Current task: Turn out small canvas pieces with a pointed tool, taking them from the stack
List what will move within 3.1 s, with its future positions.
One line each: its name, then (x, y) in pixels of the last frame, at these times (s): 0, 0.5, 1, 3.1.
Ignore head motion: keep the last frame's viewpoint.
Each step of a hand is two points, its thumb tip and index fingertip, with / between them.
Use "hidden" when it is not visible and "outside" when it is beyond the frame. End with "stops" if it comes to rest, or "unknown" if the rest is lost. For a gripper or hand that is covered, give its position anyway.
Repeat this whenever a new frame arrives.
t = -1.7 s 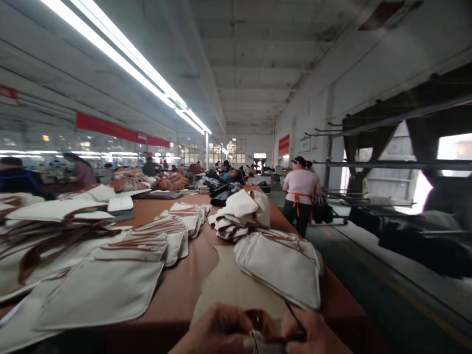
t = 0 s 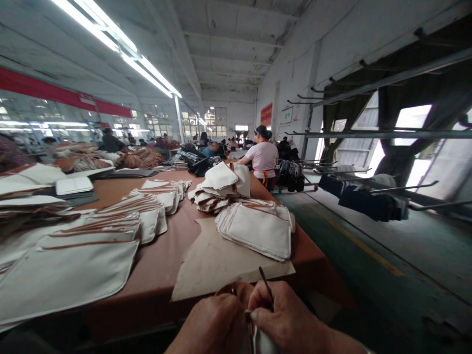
cream canvas piece with brown trim: (252, 332) (254, 334) (246, 327) (193, 238)
left hand: (239, 316)/(238, 333) (258, 326)/(247, 339) (251, 334)/(243, 342) unknown
right hand: (258, 319)/(255, 320) (258, 325)/(254, 322) (263, 346)/(262, 350) (215, 199)/(218, 203)

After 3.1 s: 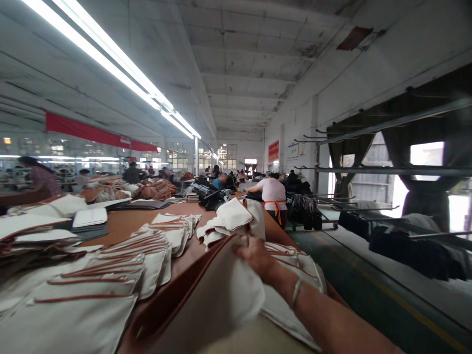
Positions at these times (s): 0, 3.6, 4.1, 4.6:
cream canvas piece with brown trim: (206, 300) (238, 213) stops
cream canvas piece with brown trim: (295, 300) (295, 300) (295, 300) (283, 327)
right hand: (237, 250)/(240, 255) (313, 295)/(312, 300) (334, 314)/(335, 328) (322, 303)/(315, 300)

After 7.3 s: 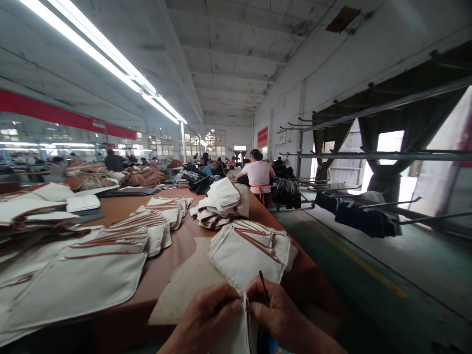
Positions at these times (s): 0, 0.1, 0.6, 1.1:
thin dark pointed tool: (264, 288) (263, 297) (269, 311) (277, 288)
left hand: (242, 301)/(238, 316) (239, 303)/(235, 320) (243, 304)/(237, 327) (253, 326)/(250, 328)
right hand: (248, 308)/(248, 306) (250, 310)/(248, 312) (254, 319)/(250, 322) (262, 324)/(261, 321)

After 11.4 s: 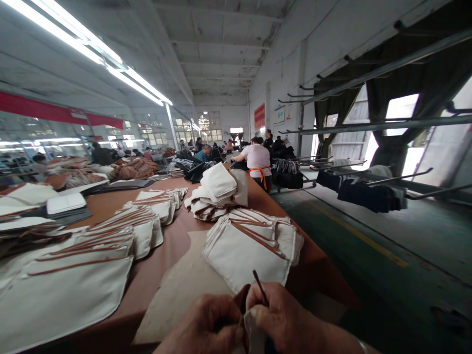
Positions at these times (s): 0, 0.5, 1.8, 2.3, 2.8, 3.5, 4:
thin dark pointed tool: (261, 289) (263, 287) (265, 288) (263, 300) (270, 289) (263, 290) (267, 311)
cream canvas piece with brown trim: (251, 329) (247, 337) (255, 342) (245, 344) (260, 343) (259, 347) (253, 349)
left hand: (243, 336)/(239, 345) (228, 329)/(228, 337) (249, 327)/(243, 330) (252, 327)/(244, 337) (261, 334)/(247, 345) (253, 335)/(246, 345) (245, 343)/(244, 352)
right hand: (252, 317)/(253, 320) (250, 333)/(248, 334) (251, 335)/(254, 329) (257, 352)/(261, 338) (264, 333)/(258, 326) (258, 337)/(256, 333) (258, 333)/(256, 339)

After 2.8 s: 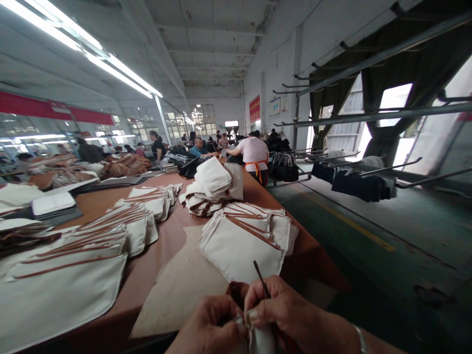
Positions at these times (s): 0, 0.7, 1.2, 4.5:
thin dark pointed tool: (262, 280) (255, 282) (259, 302) hidden
cream canvas piece with brown trim: (252, 332) (252, 336) (246, 338) (212, 172)
left hand: (251, 325)/(239, 335) (244, 326)/(238, 335) (237, 333)/(236, 342) (245, 258)/(251, 245)
right hand: (254, 323)/(249, 317) (249, 328)/(248, 323) (250, 324)/(247, 330) (247, 204)/(248, 208)

